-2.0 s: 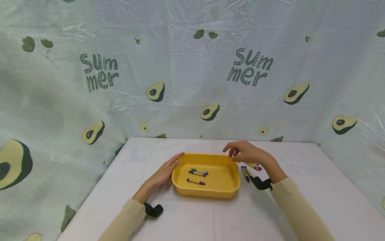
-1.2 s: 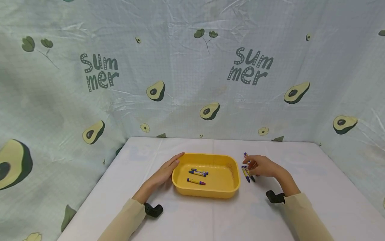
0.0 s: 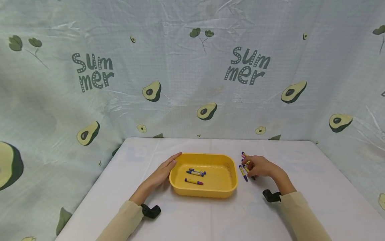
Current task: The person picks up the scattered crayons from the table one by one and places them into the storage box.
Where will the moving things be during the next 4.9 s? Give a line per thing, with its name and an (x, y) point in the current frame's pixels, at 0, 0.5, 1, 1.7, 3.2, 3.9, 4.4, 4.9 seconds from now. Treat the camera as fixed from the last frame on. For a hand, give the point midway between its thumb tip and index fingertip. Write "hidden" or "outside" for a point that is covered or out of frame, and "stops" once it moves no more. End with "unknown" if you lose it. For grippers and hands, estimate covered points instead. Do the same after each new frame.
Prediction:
dark blue crayon with yellow wrapper: (249, 172) (248, 171) (249, 171) (247, 168) (209, 155) (194, 169) (195, 175) (196, 179)
right hand: (242, 171) (243, 170) (242, 169) (240, 166) (204, 155) (189, 168) (189, 173) (190, 175)

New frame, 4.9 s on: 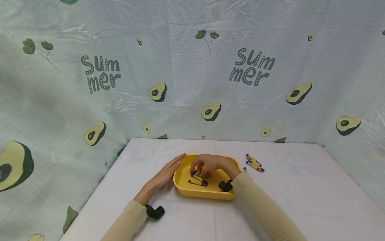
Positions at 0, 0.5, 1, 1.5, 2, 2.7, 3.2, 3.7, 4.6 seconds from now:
right hand: (194, 175) (200, 168) (230, 162) (242, 166) (243, 168) (243, 170) (244, 171) (244, 172) (244, 165)

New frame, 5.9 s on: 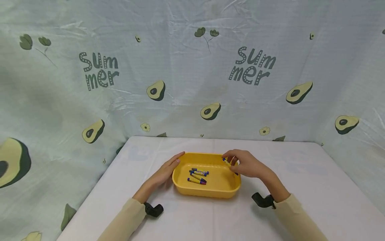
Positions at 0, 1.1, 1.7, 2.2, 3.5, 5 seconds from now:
dark purple crayon with yellow wrapper: (230, 166) (217, 167) (221, 172) (229, 174) stops
right hand: (224, 164) (209, 164) (213, 171) (215, 166) (247, 152) (246, 153)

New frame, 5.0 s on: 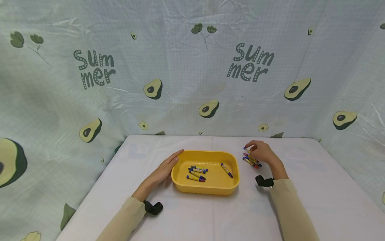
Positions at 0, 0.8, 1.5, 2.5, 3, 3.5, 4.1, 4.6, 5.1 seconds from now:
magenta crayon with yellow wrapper: (251, 153) (232, 151) (220, 159) (218, 163) (218, 167) (217, 167) (210, 178) stops
right hand: (245, 151) (226, 149) (214, 157) (211, 161) (211, 166) (210, 166) (213, 163) (232, 150) (244, 149)

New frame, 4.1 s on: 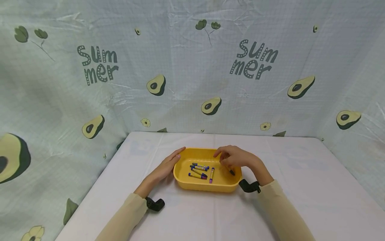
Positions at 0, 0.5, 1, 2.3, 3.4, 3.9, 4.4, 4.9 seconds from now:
pink crayon with yellow wrapper: hidden (253, 156) (253, 156) (253, 156) (251, 149) (245, 148) (237, 149) (229, 154)
right hand: (215, 161) (235, 147) (246, 147) (247, 154) (243, 146) (237, 145) (229, 147) (220, 152)

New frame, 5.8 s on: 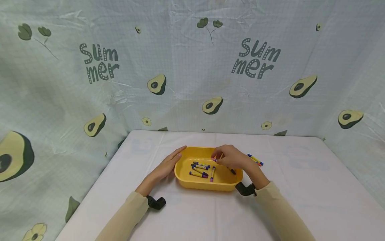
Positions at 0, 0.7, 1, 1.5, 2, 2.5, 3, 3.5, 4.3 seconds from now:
pink crayon with yellow wrapper: (220, 163) (220, 165) (219, 174) stops
right hand: (212, 160) (211, 163) (212, 164) (211, 165) (213, 160) (226, 150) (244, 150) (251, 159) (247, 157)

